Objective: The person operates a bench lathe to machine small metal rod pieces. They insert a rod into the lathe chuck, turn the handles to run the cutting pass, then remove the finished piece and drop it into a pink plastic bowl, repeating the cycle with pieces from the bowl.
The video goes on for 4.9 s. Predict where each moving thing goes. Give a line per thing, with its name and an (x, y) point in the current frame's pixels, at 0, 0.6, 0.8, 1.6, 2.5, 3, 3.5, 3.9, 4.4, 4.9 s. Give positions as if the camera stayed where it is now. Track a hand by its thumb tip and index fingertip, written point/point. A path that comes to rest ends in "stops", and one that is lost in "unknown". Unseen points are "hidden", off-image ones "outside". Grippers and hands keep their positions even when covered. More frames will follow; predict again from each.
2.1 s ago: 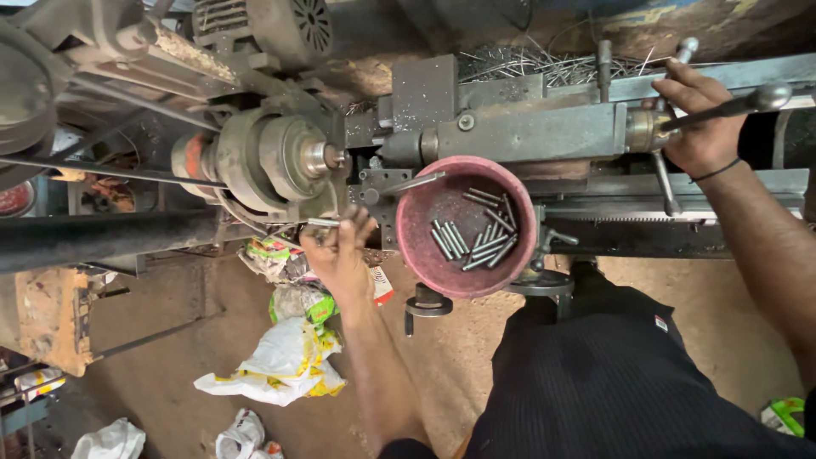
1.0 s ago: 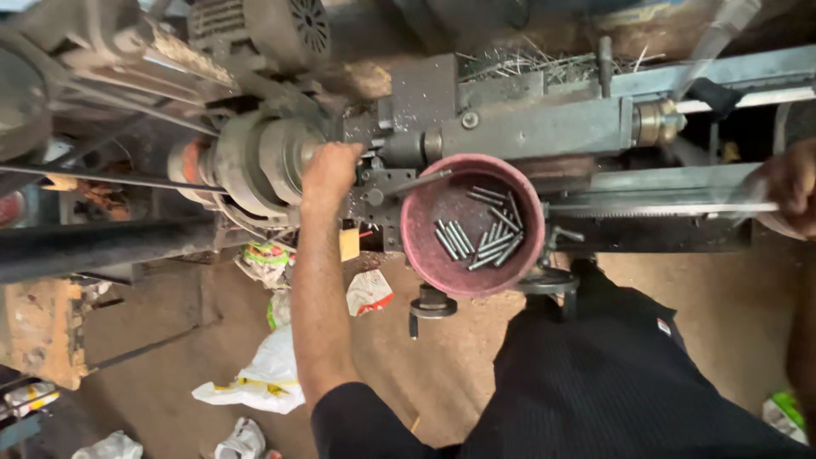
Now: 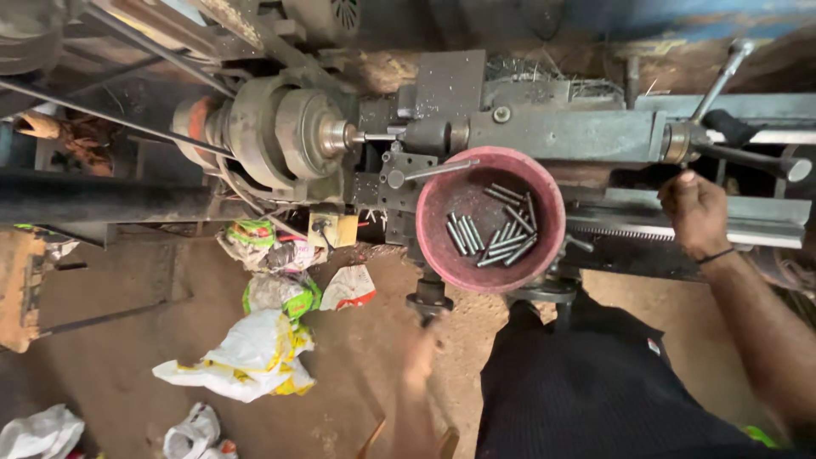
spoked tailstock handwheel: (695, 140) (694, 136) (696, 135) (709, 135) (731, 137) (736, 132) (723, 121) (710, 120) (702, 119) (703, 125)
short steel rod: (506, 191) (506, 191) (506, 191) (506, 191) (521, 197) (519, 179) (452, 135) (383, 86) (390, 125) (391, 125)
left hand: (445, 312)/(443, 320) (438, 306)/(404, 287) (434, 304)/(399, 292) (387, 290)/(373, 288) (533, 206)/(528, 194) (555, 186)/(550, 174) (482, 131)/(480, 115) (392, 90)/(390, 72) (378, 120)/(381, 122) (380, 124)/(385, 121)
right hand: (688, 168)/(663, 197) (688, 168)/(660, 191) (682, 167)/(660, 189) (780, 49)/(815, 9) (753, 85)/(738, 72) (744, 77)/(742, 73) (720, 95)/(723, 82) (703, 103)/(708, 83) (687, 117)/(705, 93) (782, 187)/(769, 168)

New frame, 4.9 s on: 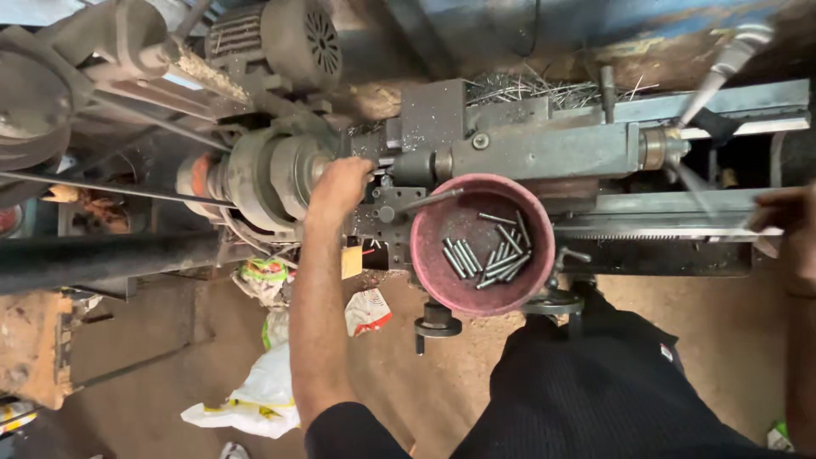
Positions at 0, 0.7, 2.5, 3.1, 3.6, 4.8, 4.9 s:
short steel rod: (496, 218) (496, 218) (496, 218) (437, 188) (380, 160) (382, 169) (380, 170)
left hand: (366, 175)/(371, 171) (403, 326)/(422, 338) (378, 328)/(379, 331) (502, 236)/(500, 234) (381, 184)/(375, 169) (367, 174)/(368, 176) (367, 173)/(367, 176)
right hand: (759, 201)/(745, 182) (691, 201)/(674, 232) (676, 90)/(697, 69) (699, 109)/(706, 91) (692, 100)/(700, 89) (738, 125)/(727, 108) (719, 135)/(711, 113)

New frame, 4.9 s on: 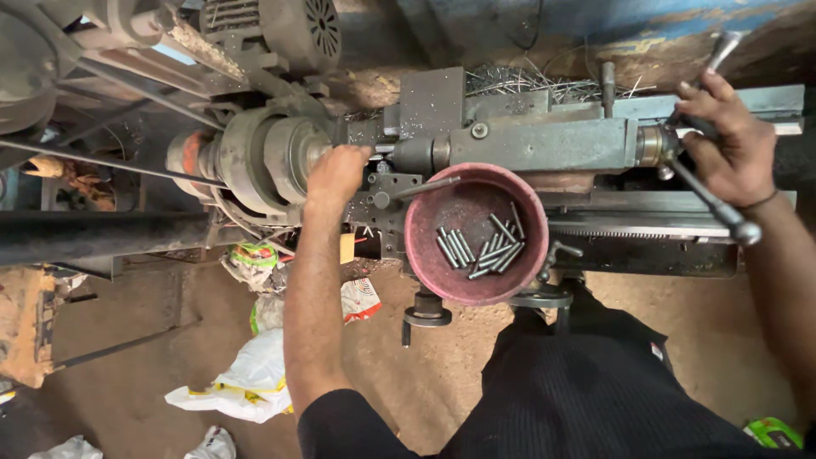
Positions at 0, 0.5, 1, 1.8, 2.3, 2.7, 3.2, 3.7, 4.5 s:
short steel rod: (502, 228) (502, 228) (502, 228) (502, 228) (502, 228) (502, 228) (502, 228) (450, 199) (375, 156)
left hand: (362, 157)/(363, 160) (360, 161)/(361, 164) (368, 281)/(364, 273) (417, 329)/(416, 322) (416, 315)/(388, 310) (389, 331)/(391, 327) (458, 268)/(475, 244) (500, 241)/(499, 238) (362, 158)/(363, 161)
right hand: (700, 131)/(693, 110) (778, 190)/(761, 187) (674, 186)/(660, 217) (671, 189)/(655, 224) (656, 192)/(654, 227) (636, 164)/(643, 149) (697, 115)/(761, 67) (680, 121)/(694, 107) (680, 146)/(672, 124)

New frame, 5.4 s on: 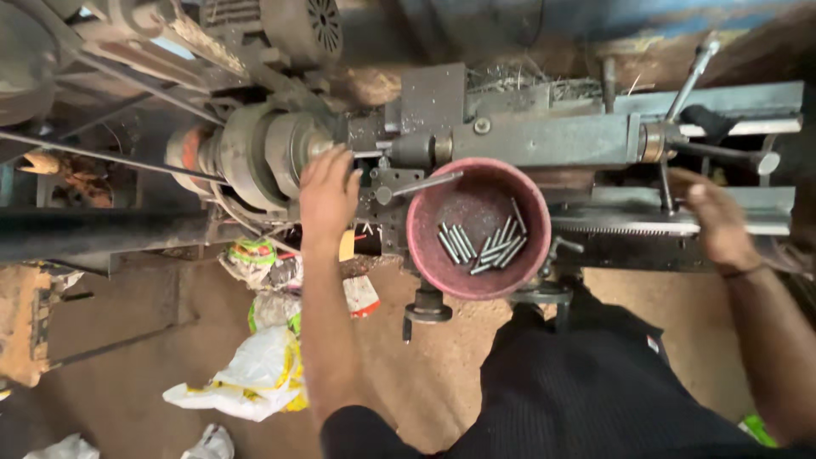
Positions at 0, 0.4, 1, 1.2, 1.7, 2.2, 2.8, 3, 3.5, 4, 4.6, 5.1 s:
spoked tailstock handwheel: (668, 140) (663, 148) (668, 148) (670, 146) (671, 144) (673, 145) (686, 152) (693, 148) (677, 140) (666, 139) (670, 142) (671, 144)
short steel rod: (518, 215) (518, 215) (518, 215) (518, 215) (518, 215) (518, 215) (523, 213) (521, 207) (377, 152) (378, 153) (376, 153) (369, 156)
left hand: (354, 176)/(347, 159) (387, 301)/(392, 312) (422, 329)/(421, 313) (421, 328)/(405, 309) (412, 318)/(392, 313) (403, 330)/(407, 328) (537, 231)/(520, 224) (542, 221)/(527, 215) (391, 166)/(387, 150) (363, 154)/(371, 151) (359, 156)/(370, 137) (392, 296)/(400, 298)
right hand: (695, 190)/(677, 177) (660, 184)/(645, 197) (665, 189)/(647, 202) (668, 188)/(648, 201) (649, 189)/(650, 213) (728, 55)/(735, 32) (698, 95)/(702, 87) (702, 103)/(703, 88) (667, 110)/(674, 95) (656, 140)/(665, 108) (725, 194)/(725, 172) (678, 193)/(671, 223)

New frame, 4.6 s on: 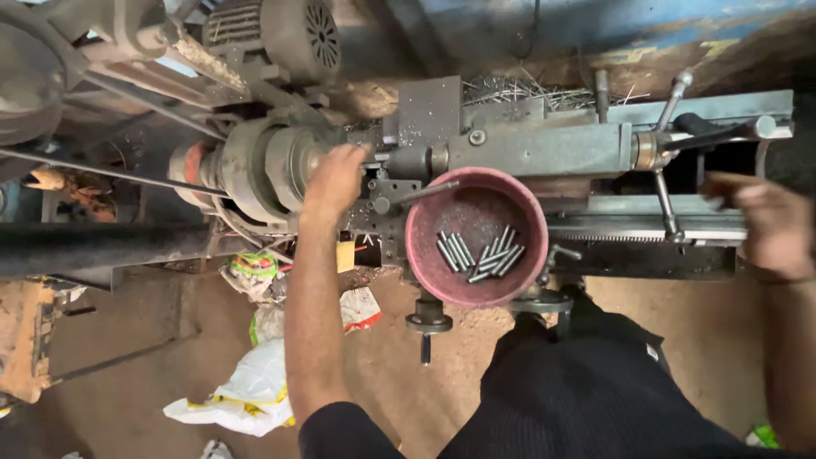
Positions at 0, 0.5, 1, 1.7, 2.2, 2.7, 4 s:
spoked tailstock handwheel: (662, 149) (663, 152) (666, 150) (663, 152) (664, 149) hidden (689, 151)
left hand: (356, 167)/(367, 148) (391, 307)/(398, 308) (457, 327)/(454, 331) (429, 334)/(407, 321) (400, 335)/(428, 329) (389, 311)/(381, 310) (530, 221)/(526, 209)
right hand: (718, 200)/(717, 178) (672, 200)/(666, 230) (671, 200)/(662, 230) (668, 201)/(654, 232) (644, 201)/(652, 218) unknown

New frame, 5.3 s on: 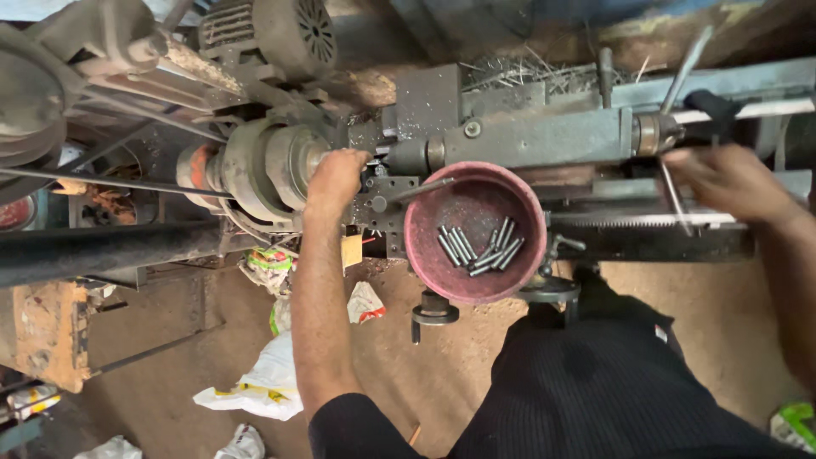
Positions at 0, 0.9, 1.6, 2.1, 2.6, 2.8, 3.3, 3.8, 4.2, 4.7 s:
short steel rod: hidden hidden hidden hidden hidden hidden hidden (345, 159) (373, 161) (373, 163)
left hand: (353, 167)/(365, 163) (406, 304)/(423, 313) (424, 330)/(420, 316) (421, 314)/(392, 312) (384, 319)/(389, 314) (374, 307)/(363, 307) (500, 264)/(494, 254) (350, 158)/(351, 150) (358, 163)/(360, 166) (357, 165)/(361, 166)
right hand: (683, 157)/(678, 169) (682, 175)/(669, 213) (680, 178)/(661, 215) (663, 187)/(662, 220) (675, 85)/(674, 68) (721, 47)/(742, 12) (697, 88)/(694, 78) (681, 80)/(686, 71) (670, 88)/(676, 69) (683, 86)/(710, 40)

